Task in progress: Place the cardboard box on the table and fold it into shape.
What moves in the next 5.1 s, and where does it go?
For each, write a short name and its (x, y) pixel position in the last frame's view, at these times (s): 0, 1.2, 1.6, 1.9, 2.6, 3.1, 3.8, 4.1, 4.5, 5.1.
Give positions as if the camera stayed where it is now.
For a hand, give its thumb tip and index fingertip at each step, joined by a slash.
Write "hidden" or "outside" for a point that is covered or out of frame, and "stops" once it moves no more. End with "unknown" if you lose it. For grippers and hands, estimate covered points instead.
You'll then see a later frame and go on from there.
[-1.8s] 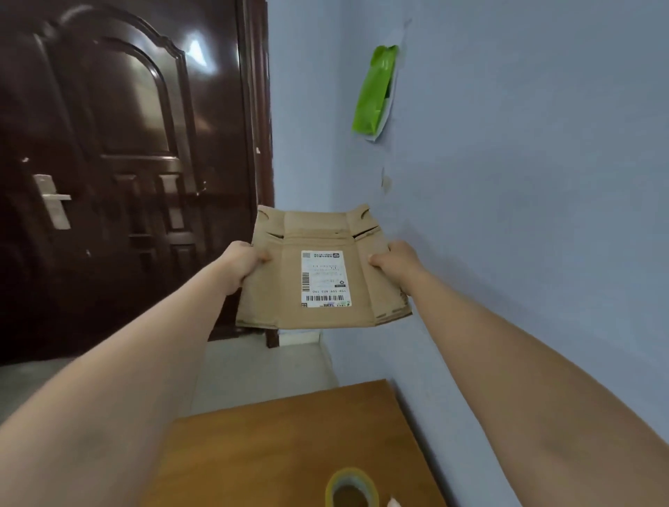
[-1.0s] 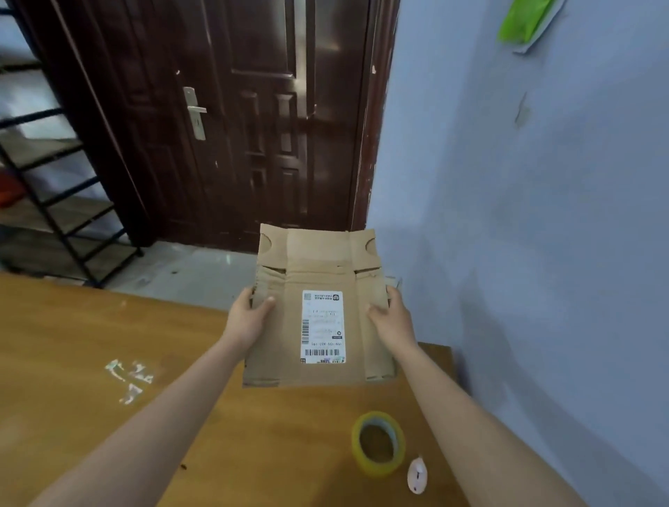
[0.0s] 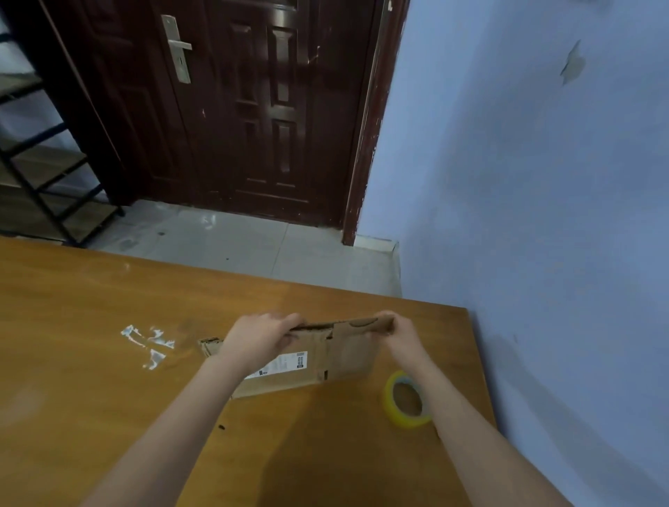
brown cardboard box: (303, 355) (312, 361) (309, 365) (315, 365) (313, 369) (316, 375) (318, 391) stops
left hand: (296, 328)/(303, 314) (255, 333)/(261, 328) (247, 333)/(260, 326) (258, 336)/(280, 327) (247, 320)/(260, 331) (271, 334)/(266, 320) (274, 358)/(270, 348) (272, 360)/(273, 341) (287, 363)/(284, 357) (299, 368)/(283, 354)
right hand: (365, 334)/(369, 324) (367, 319)/(340, 329) (391, 325)/(383, 318) (360, 337)/(378, 319) (383, 325)/(375, 317) (369, 347)/(376, 330) (368, 365)/(374, 360) (367, 363)/(375, 354) (367, 366)/(372, 361) (355, 366)/(368, 361)

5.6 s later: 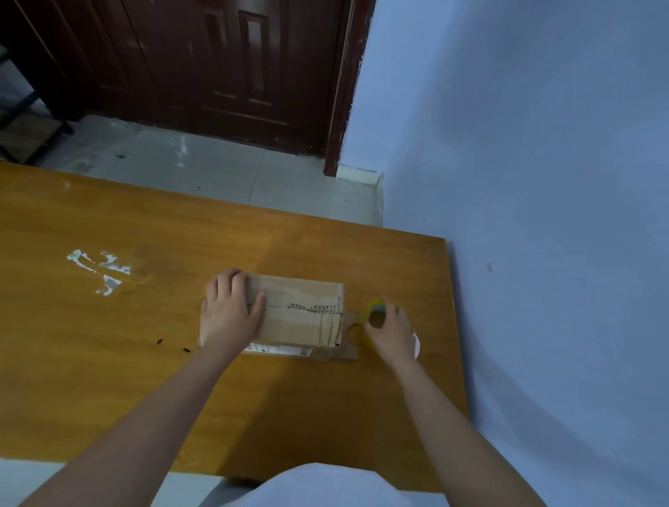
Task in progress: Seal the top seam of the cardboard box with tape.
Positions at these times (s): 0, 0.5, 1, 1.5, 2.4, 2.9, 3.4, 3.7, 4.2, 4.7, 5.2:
brown cardboard box: (284, 315) (284, 315) (283, 315) (289, 315) (273, 321) (273, 321) (273, 321) (273, 321) (273, 321) (268, 322) (273, 318)
yellow tape roll: (380, 319) (389, 322) (385, 311) (393, 282) (290, 342) (236, 334) (323, 261) (331, 262) (348, 293) (370, 305) (372, 312)
left hand: (261, 293)/(244, 279) (262, 292)/(244, 279) (259, 291)/(244, 278) (276, 274)/(265, 253) (340, 263)/(345, 256) (234, 185)/(238, 192) (225, 231)/(232, 238) (238, 257)/(242, 263) (217, 253)/(216, 259) (232, 290)/(239, 294) (243, 290)/(252, 292)
right hand: (362, 318)/(381, 294) (363, 327)/(361, 303) (385, 308)/(382, 281) (408, 246)/(394, 242) (336, 251)/(317, 263) (311, 318)/(331, 251) (387, 258)/(410, 225) (386, 266)/(395, 234) (404, 311)/(395, 269) (413, 323)/(401, 276) (413, 328)/(400, 280)

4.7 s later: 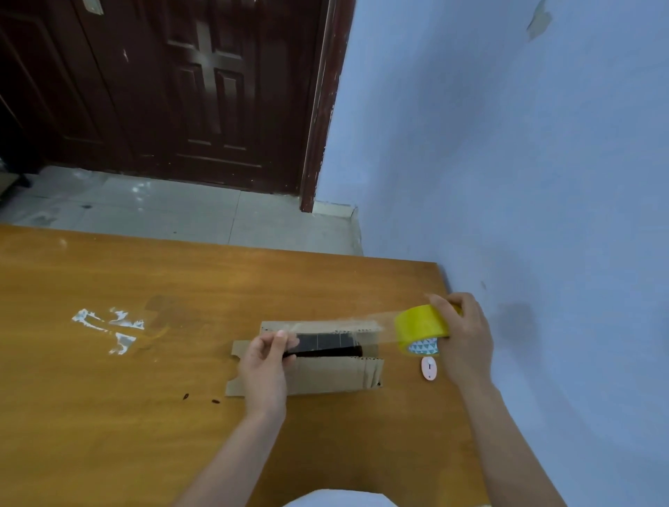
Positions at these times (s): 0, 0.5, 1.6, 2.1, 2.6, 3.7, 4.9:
yellow tape roll: (424, 328) (425, 335) (405, 325) (412, 327) (413, 331) (393, 332) (389, 335)
left hand: (280, 331)/(288, 334) (290, 330)/(295, 331) (259, 328)/(270, 330) (262, 332)/(271, 331) (261, 322)/(274, 326) (239, 326)/(246, 330) (230, 332)/(236, 341)
right hand: (446, 342)/(431, 300) (446, 346)/(429, 304) (423, 332)/(419, 305) (442, 344)/(428, 310) (445, 352)/(428, 321) (420, 344)/(404, 321) (416, 349)/(400, 323)

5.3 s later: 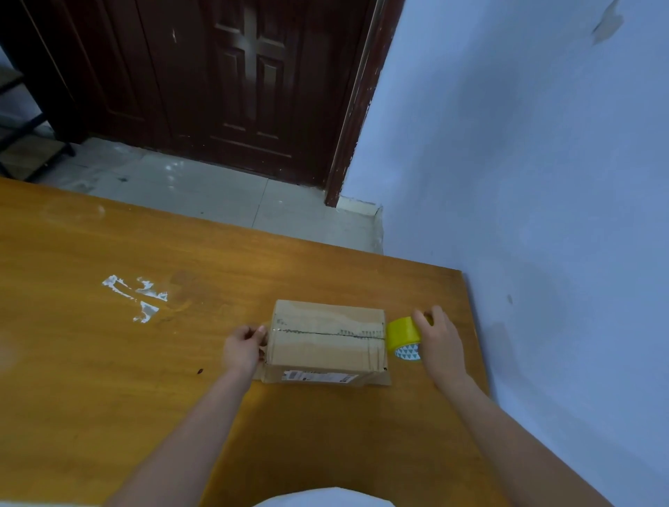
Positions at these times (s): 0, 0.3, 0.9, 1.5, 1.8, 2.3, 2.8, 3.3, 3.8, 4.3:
brown cardboard box: (326, 342) (326, 342) (287, 343) (283, 335) (286, 337) (296, 339) (309, 346) (317, 355) stops
yellow tape roll: (407, 338) (404, 340) (368, 358) (357, 368) (358, 376) (362, 380) (372, 397) (376, 409) (381, 397) (375, 397)
left hand: (262, 326)/(267, 337) (265, 328)/(268, 341) (307, 305)/(294, 287) (342, 335)/(330, 311) (342, 335)/(330, 313) (337, 330)/(330, 313) (340, 335)/(331, 319) (344, 351)/(332, 339) (376, 386)/(332, 334) (388, 391)/(331, 333)
right hand: (433, 355)/(419, 327) (428, 356)/(416, 331) (381, 370)/(381, 345) (362, 387)/(367, 350) (358, 391)/(363, 352) (358, 402)/(359, 371) (366, 406)/(371, 380) (366, 414)/(366, 389) (370, 416)/(375, 394) (368, 419)/(375, 398)

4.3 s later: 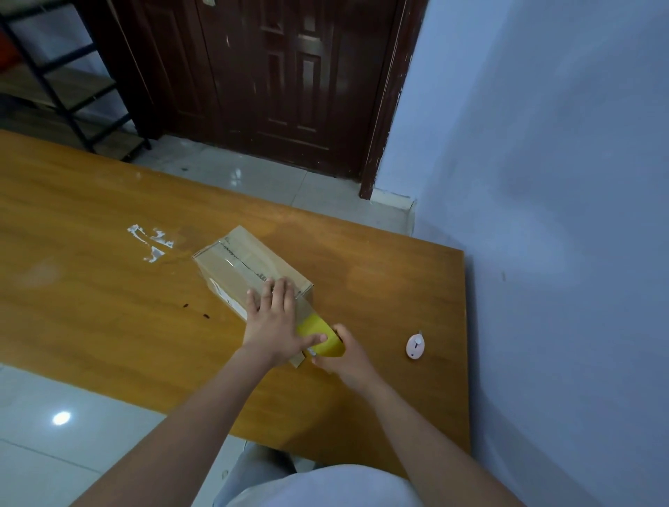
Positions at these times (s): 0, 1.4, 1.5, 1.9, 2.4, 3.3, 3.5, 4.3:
yellow tape roll: (319, 339) (326, 353) stops
small pink oval cutter: (415, 346) (414, 338) (410, 338) (357, 300) (326, 309) (318, 308) (319, 307) (362, 295)
right hand: (311, 359)/(320, 341) (409, 341)/(425, 340) (409, 337)/(419, 341) (347, 304)/(343, 296) (313, 322)/(316, 302) (305, 317)/(310, 305) (305, 317)/(309, 305) (347, 296)/(356, 288)

